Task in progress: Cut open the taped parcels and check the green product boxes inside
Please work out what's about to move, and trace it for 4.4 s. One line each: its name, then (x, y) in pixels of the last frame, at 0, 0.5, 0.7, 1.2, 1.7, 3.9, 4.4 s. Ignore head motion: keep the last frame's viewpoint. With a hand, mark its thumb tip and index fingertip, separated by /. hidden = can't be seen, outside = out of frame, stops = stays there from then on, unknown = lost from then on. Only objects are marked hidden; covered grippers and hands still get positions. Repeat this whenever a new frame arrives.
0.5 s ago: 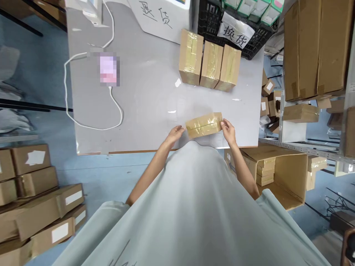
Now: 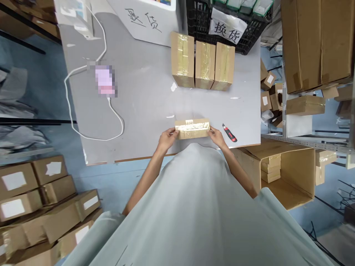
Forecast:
row of three taped cardboard parcels: (204, 64) (204, 64) (204, 64) (222, 65) stops
red and black utility knife: (230, 134) (230, 134) (230, 134) (230, 134) (229, 128) (208, 131) (224, 132)
left hand: (180, 130)/(179, 129) (168, 85)/(157, 80) (177, 70)/(167, 66) (197, 73)/(190, 71) (175, 112)/(168, 111) (187, 138)/(183, 119) (200, 141)/(191, 118)

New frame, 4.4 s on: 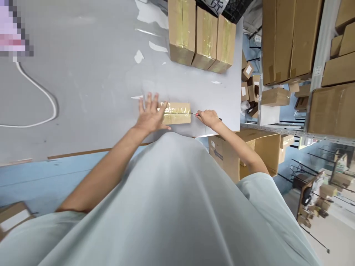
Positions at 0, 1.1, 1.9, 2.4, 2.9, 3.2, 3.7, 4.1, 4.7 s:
small taped cardboard parcel: (174, 113) (167, 110) (161, 111) (163, 109) (163, 114) (163, 114) (164, 108) (164, 110) (166, 111)
red and black utility knife: (206, 116) (191, 118) (143, 121) (138, 118) (145, 134) (159, 135) (182, 117) (180, 115) (179, 114)
left hand: (178, 127)/(166, 100) (167, 127)/(147, 96) (144, 106)/(143, 103) (144, 105)/(145, 103) (145, 105)/(148, 106) (148, 110)/(150, 102) (180, 123)/(177, 104) (178, 120)/(176, 106) (177, 122)/(177, 109)
right hand: (195, 115)/(200, 116) (184, 116)/(184, 118) (147, 123)/(151, 116) (146, 121)/(154, 119) (152, 136)/(153, 134) (163, 136)/(168, 130) (182, 120)/(183, 112) (179, 116)/(181, 109) (179, 119)/(182, 111)

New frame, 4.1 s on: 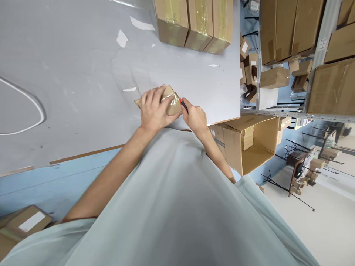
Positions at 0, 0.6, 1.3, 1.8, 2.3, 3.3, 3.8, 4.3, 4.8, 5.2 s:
small taped cardboard parcel: (164, 100) (166, 102) (166, 101) (167, 103) (168, 103) (152, 114) (165, 111) (167, 109) (166, 110) (167, 111)
red and black utility knife: (184, 105) (183, 105) (182, 102) (184, 107) (183, 105) (184, 113) (195, 114) (164, 116) (162, 115) (180, 112)
left hand: (180, 111)/(176, 96) (180, 113)/(177, 98) (182, 113)/(178, 98) (182, 113)/(178, 100) (183, 114)/(178, 100) (151, 133)/(128, 106) (156, 130)/(133, 99) (158, 127)/(143, 99) stops
right hand: (182, 106)/(182, 99) (182, 109)/(183, 100) (183, 109)/(184, 103) (187, 112)/(185, 107) (187, 112)/(184, 108) (179, 106)/(177, 111) (190, 108)/(190, 114) (159, 118)/(164, 117) (159, 116)/(164, 114) unknown

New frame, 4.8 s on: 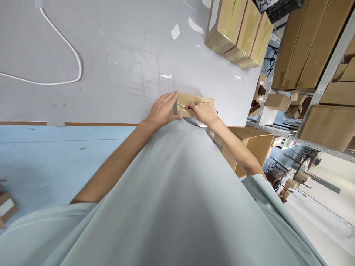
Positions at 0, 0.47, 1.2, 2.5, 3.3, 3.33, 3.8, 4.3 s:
small taped cardboard parcel: (194, 105) (194, 106) (194, 107) (200, 105) stops
red and black utility knife: (191, 109) (205, 110) (220, 111) (209, 118) (195, 115) (194, 115) (192, 115) hidden
left hand: (184, 116)/(180, 92) (182, 117)/(179, 92) (191, 119)/(186, 91) (190, 117)/(186, 95) (188, 99)/(190, 98) (188, 99)/(189, 98) (187, 98)/(188, 97) (187, 99)/(186, 98)

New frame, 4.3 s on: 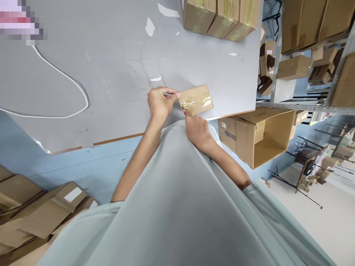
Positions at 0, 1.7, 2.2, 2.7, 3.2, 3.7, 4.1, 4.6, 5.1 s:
small taped cardboard parcel: (196, 100) (195, 100) (200, 95) (208, 93) (212, 93) (215, 94) (196, 99) (168, 104) (188, 94)
red and black utility knife: hidden hidden (213, 110) (215, 101) (214, 100) (216, 106) (224, 96) stops
left hand: (178, 95)/(178, 94) (178, 95)/(179, 96) (198, 102)/(199, 91) (208, 110)/(208, 98) (207, 110)/(206, 99) (205, 111)/(205, 100) (183, 122)/(166, 96) (159, 119)/(135, 111) (177, 107)/(170, 101)

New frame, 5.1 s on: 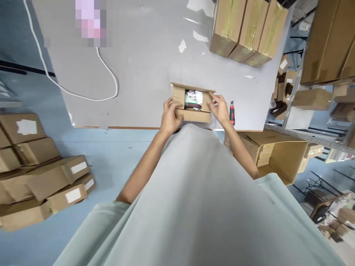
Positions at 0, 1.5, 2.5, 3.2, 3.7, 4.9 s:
small taped cardboard parcel: (192, 103) (202, 100) (198, 113) stops
green and pink product box: (194, 100) (194, 100) (193, 104) (190, 105) (175, 86) (189, 99)
crumpled white packing paper: (193, 95) (196, 99) (214, 102) (222, 103) (205, 110) hidden
left hand: (186, 113)/(181, 107) (189, 102)/(190, 95) (192, 102)/(195, 99) (193, 114)/(196, 99) (178, 103)/(161, 84) (193, 113)/(178, 92)
right hand: (209, 102)/(208, 94) (200, 105)/(198, 95) (208, 102)/(209, 99) (218, 100)/(217, 99) (203, 114)/(199, 104) (178, 132)/(196, 110)

